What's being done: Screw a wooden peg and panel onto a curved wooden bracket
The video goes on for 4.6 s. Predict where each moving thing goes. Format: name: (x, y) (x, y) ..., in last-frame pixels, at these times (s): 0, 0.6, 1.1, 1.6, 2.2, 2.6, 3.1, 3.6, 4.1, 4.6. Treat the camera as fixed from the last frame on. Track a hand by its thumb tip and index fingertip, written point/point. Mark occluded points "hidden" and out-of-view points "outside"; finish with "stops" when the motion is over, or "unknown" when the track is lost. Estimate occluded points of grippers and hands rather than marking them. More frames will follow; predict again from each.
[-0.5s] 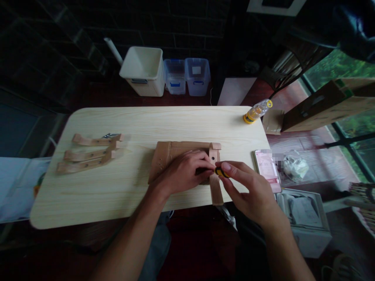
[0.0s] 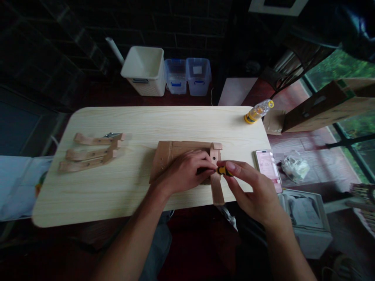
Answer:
right hand: (230, 182)/(225, 164) (228, 182)/(225, 163) (226, 181)/(224, 164) (226, 180)/(223, 164) (226, 180)/(225, 163) (228, 182)/(224, 168) (226, 182)/(230, 168) (227, 181)/(226, 170) (228, 181)/(227, 170) (227, 183)/(223, 172)

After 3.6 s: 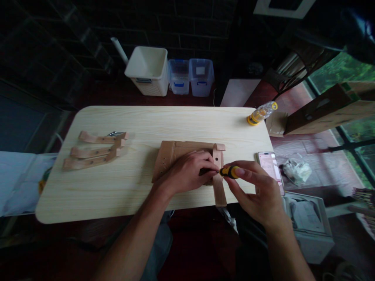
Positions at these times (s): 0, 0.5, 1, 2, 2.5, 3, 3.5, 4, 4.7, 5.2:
right hand: (230, 182)/(230, 171) (232, 182)/(231, 171) (231, 184)/(227, 173) (231, 184)/(230, 173) (232, 181)/(238, 170) (232, 181)/(234, 169) (232, 185)/(232, 176) (233, 184)/(235, 177) stops

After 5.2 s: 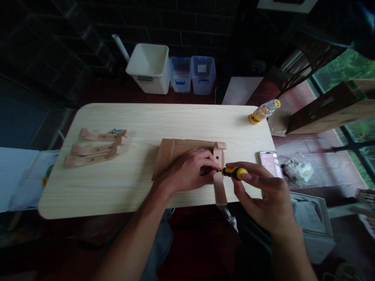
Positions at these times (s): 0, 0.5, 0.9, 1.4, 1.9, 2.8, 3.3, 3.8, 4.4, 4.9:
right hand: (237, 184)/(236, 178) (234, 183)/(237, 176) (232, 183)/(231, 176) (234, 184)/(234, 178) (234, 182)/(237, 173) (232, 182)/(231, 175) (230, 183)/(227, 174) (232, 183)/(231, 173) (233, 183)/(233, 173) (232, 183)/(232, 176)

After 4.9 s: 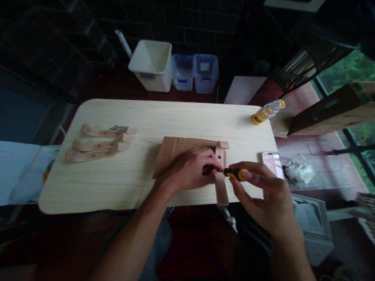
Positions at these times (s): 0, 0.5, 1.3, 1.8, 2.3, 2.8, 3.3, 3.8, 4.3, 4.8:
right hand: (234, 183)/(236, 176) (234, 182)/(232, 173) (233, 182)/(232, 175) (233, 185)/(238, 171) (234, 183)/(233, 173) (234, 184)/(233, 176) (235, 182)/(236, 170) (231, 184)/(225, 166) stops

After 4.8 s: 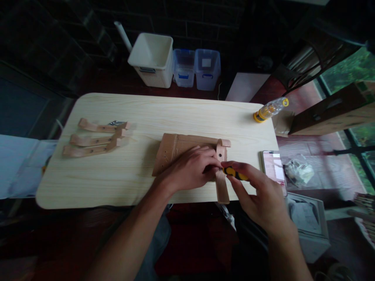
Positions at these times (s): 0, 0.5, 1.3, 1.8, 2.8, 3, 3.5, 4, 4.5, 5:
right hand: (234, 181)/(225, 167) (233, 181)/(225, 168) (236, 185)/(235, 178) (236, 184)/(237, 173) (235, 191)/(232, 180) (238, 191)/(235, 180) (236, 190)/(233, 179) (238, 192)/(235, 181) (239, 191)/(237, 184) (242, 191)/(243, 185)

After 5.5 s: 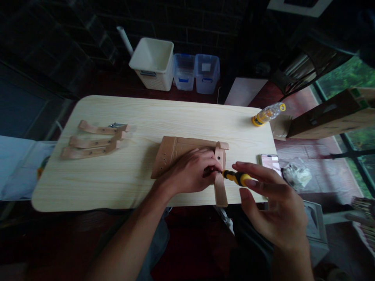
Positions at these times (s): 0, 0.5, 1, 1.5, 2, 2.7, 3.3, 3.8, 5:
yellow and black screwdriver: (236, 177) (236, 178) (235, 177) (236, 177) (237, 177) (233, 184) stops
right hand: (241, 193)/(245, 186) (241, 192)/(244, 185) (238, 191)/(238, 183) (239, 192)/(243, 184) (241, 190)/(242, 184) (238, 198)/(238, 195) (238, 198)/(237, 195) (240, 199)/(239, 196) (243, 197)/(239, 191)

